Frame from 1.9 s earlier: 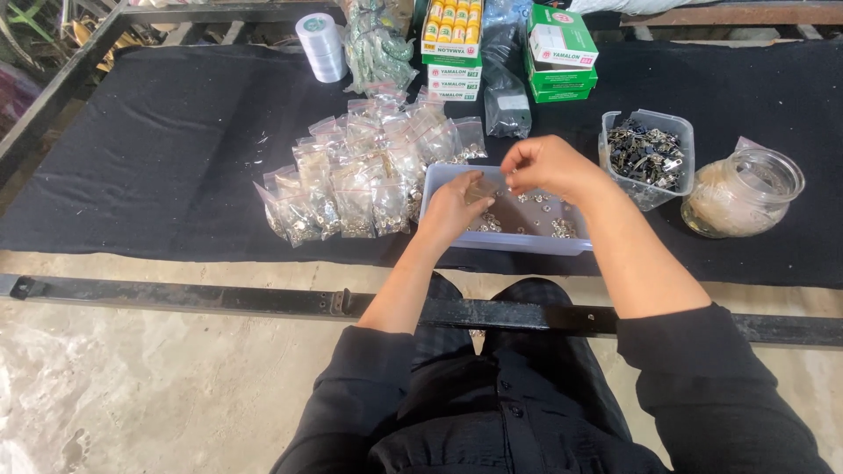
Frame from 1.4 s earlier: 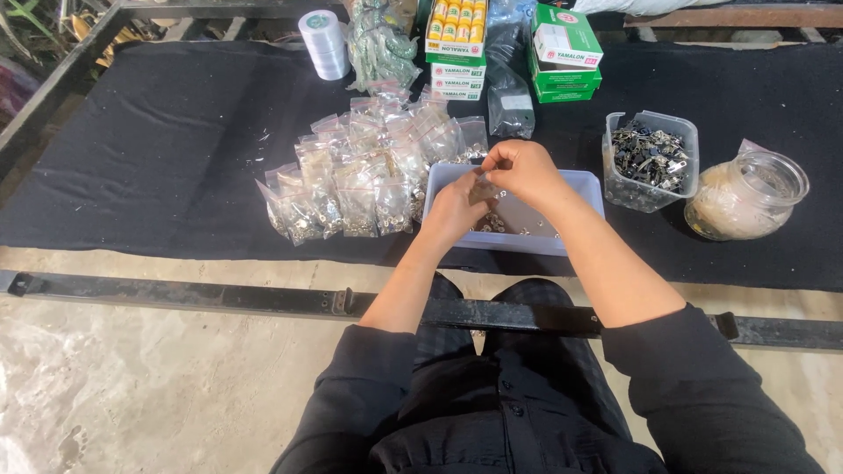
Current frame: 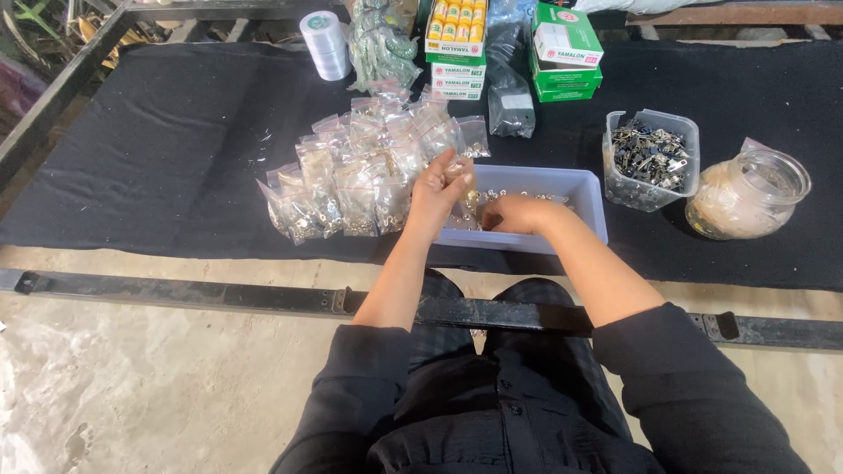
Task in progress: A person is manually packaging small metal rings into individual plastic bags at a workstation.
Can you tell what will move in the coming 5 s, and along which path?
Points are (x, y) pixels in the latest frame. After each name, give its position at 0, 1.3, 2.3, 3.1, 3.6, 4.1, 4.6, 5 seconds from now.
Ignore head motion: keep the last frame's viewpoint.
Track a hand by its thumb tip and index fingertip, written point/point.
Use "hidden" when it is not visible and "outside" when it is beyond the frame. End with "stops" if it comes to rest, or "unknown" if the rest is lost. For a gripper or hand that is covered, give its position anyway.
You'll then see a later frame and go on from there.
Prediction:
small brownish zip bag: (458, 175) (475, 188) (478, 188) (508, 183) (522, 191) (524, 216) (547, 179) (478, 125)
left hand: (468, 180)/(449, 153) (488, 201)/(476, 162) (493, 204)/(480, 164) (515, 216)/(519, 202) (508, 207)/(526, 208) (530, 247)/(530, 242) (426, 242)/(404, 205) (415, 249)/(384, 212)
right hand: (489, 239)/(485, 229) (538, 213)/(524, 207) (501, 173)/(485, 167) (510, 152)/(506, 144) (523, 176)/(521, 180) (534, 207)/(538, 221) (557, 191)/(551, 185) (485, 128)/(482, 123)

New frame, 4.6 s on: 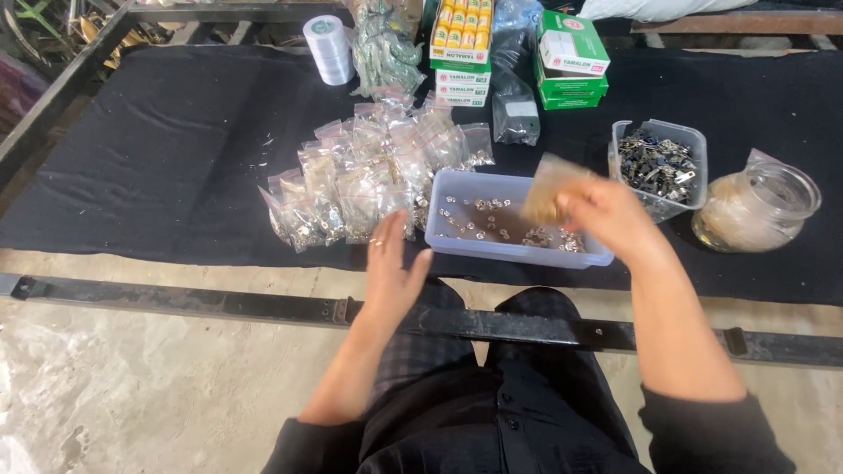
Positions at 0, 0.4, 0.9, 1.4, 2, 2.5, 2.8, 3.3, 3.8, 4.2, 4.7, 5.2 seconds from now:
small brownish zip bag: (553, 190) (482, 133) (445, 146) stops
small clear zip bag: hidden hidden hidden hidden hidden hidden hidden (623, 187) (501, 276) (493, 288) (502, 292) (481, 343)
left hand: (429, 252)/(407, 213) (417, 257)/(386, 219) (417, 257)/(389, 224) (416, 257)/(393, 223) (439, 277)/(439, 238) (442, 256)/(443, 232) (440, 251)/(443, 242) (540, 313)/(548, 269) (497, 321)/(514, 222) (525, 320)/(531, 261) (536, 327)/(516, 274) (521, 375)/(506, 338)
right hand: (562, 201)/(556, 195) (490, 135)/(486, 130) (454, 165)/(456, 155) (560, 166)/(555, 156) (775, 190)/(755, 185) (760, 191)/(763, 204) (779, 193)/(758, 207) (659, 200)/(659, 194) (546, 273)/(535, 277) (507, 293)/(502, 283) (529, 297)/(514, 288) (512, 349)/(497, 344)

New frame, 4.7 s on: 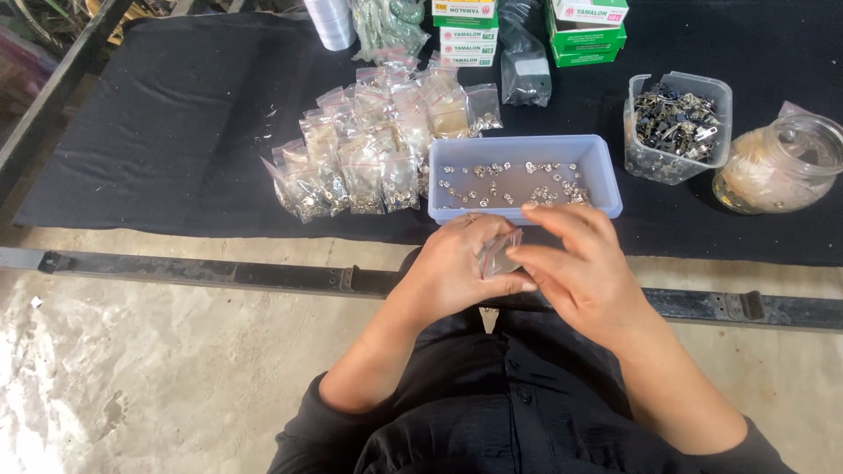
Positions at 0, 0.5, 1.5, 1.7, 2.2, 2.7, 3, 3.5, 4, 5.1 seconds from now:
small clear zip bag: (499, 255) (479, 308) (484, 330) (479, 331) (483, 326) (466, 291) (457, 274) stops
left hand: (534, 290)/(514, 237) (519, 339)/(506, 303) (493, 340)/(513, 333) (495, 346)/(518, 328) (498, 344)/(501, 332) (478, 294)/(498, 270) (454, 256)/(475, 243) (450, 253)/(468, 239) stops
right hand: (526, 260)/(510, 250) (509, 312)/(494, 308) (518, 339)/(510, 350) (511, 341)/(496, 350) (505, 350)/(524, 352) (552, 260)/(535, 245) (551, 178)/(549, 179) (531, 185)/(550, 203) (526, 184)/(544, 205) (537, 189)/(554, 207)

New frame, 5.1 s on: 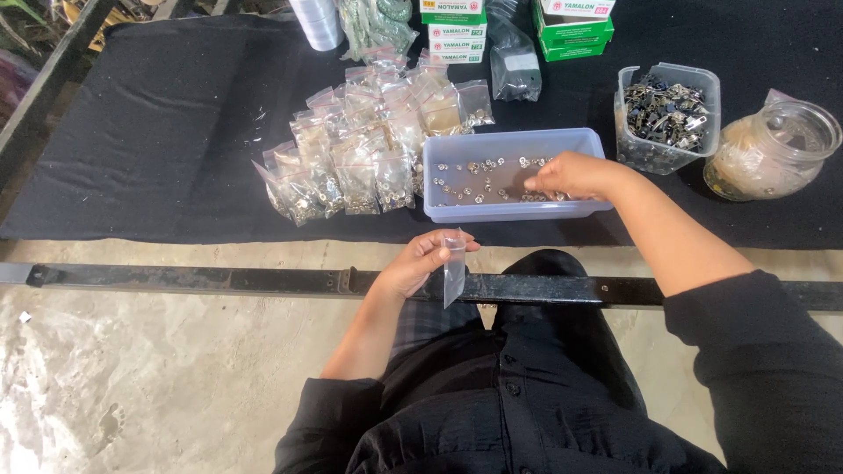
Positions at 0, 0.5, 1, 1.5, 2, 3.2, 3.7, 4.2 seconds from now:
small clear zip bag: (453, 270) (454, 271) (452, 252) (465, 150) (483, 165) stops
handful of small metal rings: hidden (541, 154) (533, 168) (524, 164) (536, 154) hidden hidden hidden
left hand: (451, 247)/(467, 235) (452, 249)/(468, 236) (444, 232)/(467, 217) (485, 156)/(463, 125) (499, 182)/(483, 143) stops
right hand: (533, 183)/(550, 200) (539, 130)/(537, 139) (546, 155)/(531, 152) (529, 145)/(521, 138) (535, 135)/(532, 137) (503, 152)/(490, 144) (502, 153)/(484, 148) (489, 137)/(470, 131)

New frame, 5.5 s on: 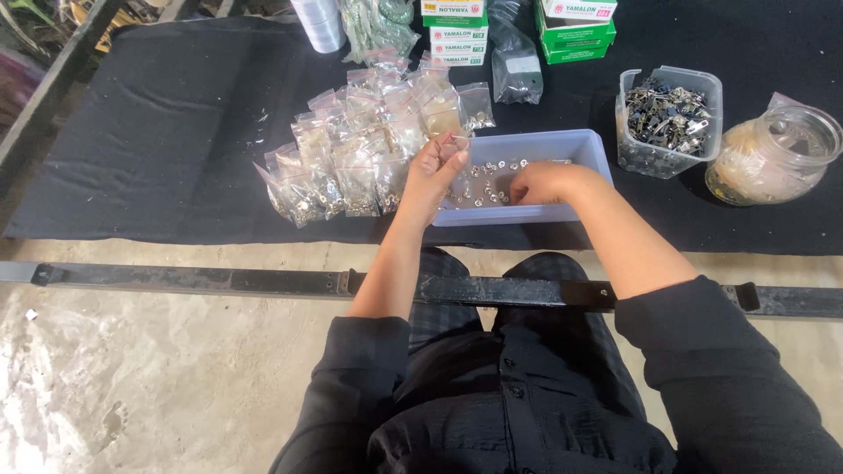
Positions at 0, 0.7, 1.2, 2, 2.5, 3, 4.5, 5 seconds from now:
small clear zip bag: (454, 155) (461, 159) (487, 171) (482, 174) (487, 170) (500, 162) (476, 111) (476, 111)
left hand: (466, 154)/(456, 134) (475, 164)/(462, 137) (497, 187)/(483, 153) (497, 187)/(483, 159) (493, 188)/(487, 146) (490, 180)/(493, 164) (419, 237)/(389, 200) (417, 238)/(393, 201)
right hand: (520, 211)/(512, 207) (547, 203)/(534, 200) (507, 161)/(500, 155) (498, 158)/(480, 159) (500, 160)/(497, 160) (507, 155)/(506, 153) (550, 110)/(544, 104) (787, 143)/(779, 144)

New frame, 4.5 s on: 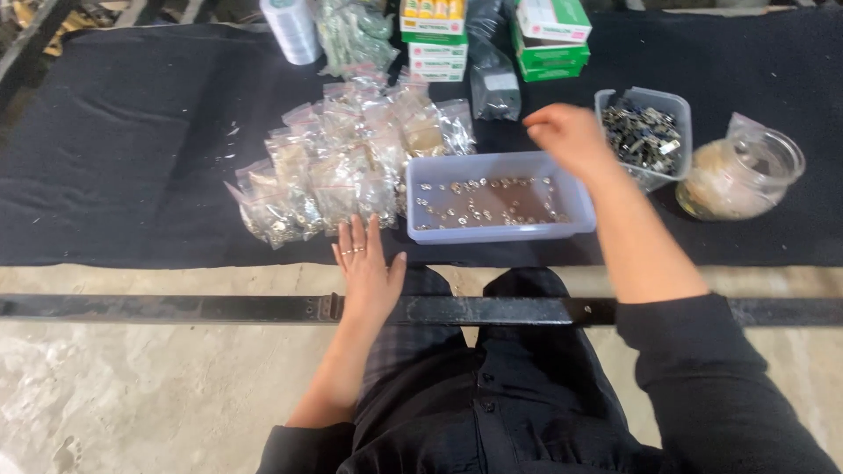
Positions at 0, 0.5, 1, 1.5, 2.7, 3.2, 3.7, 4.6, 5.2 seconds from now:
small clear zip bag: hidden hidden hidden hidden (508, 236) (514, 263) (498, 335) (495, 337) (503, 340)
left hand: (404, 257)/(373, 219) (402, 258)/(376, 220) (400, 260)/(379, 224) (400, 260)/(379, 225) (537, 286)/(472, 192) (564, 300)/(536, 231) (516, 380)/(505, 335) (512, 345)/(521, 342) (500, 354)/(512, 346)
right hand: (533, 129)/(526, 123) (751, 163)/(743, 163) (717, 176)/(713, 183) (739, 172)/(733, 156) (544, 230)/(544, 221) (547, 251)/(553, 226) (525, 350)/(498, 334) (511, 358)/(499, 361) (508, 358)/(523, 372)

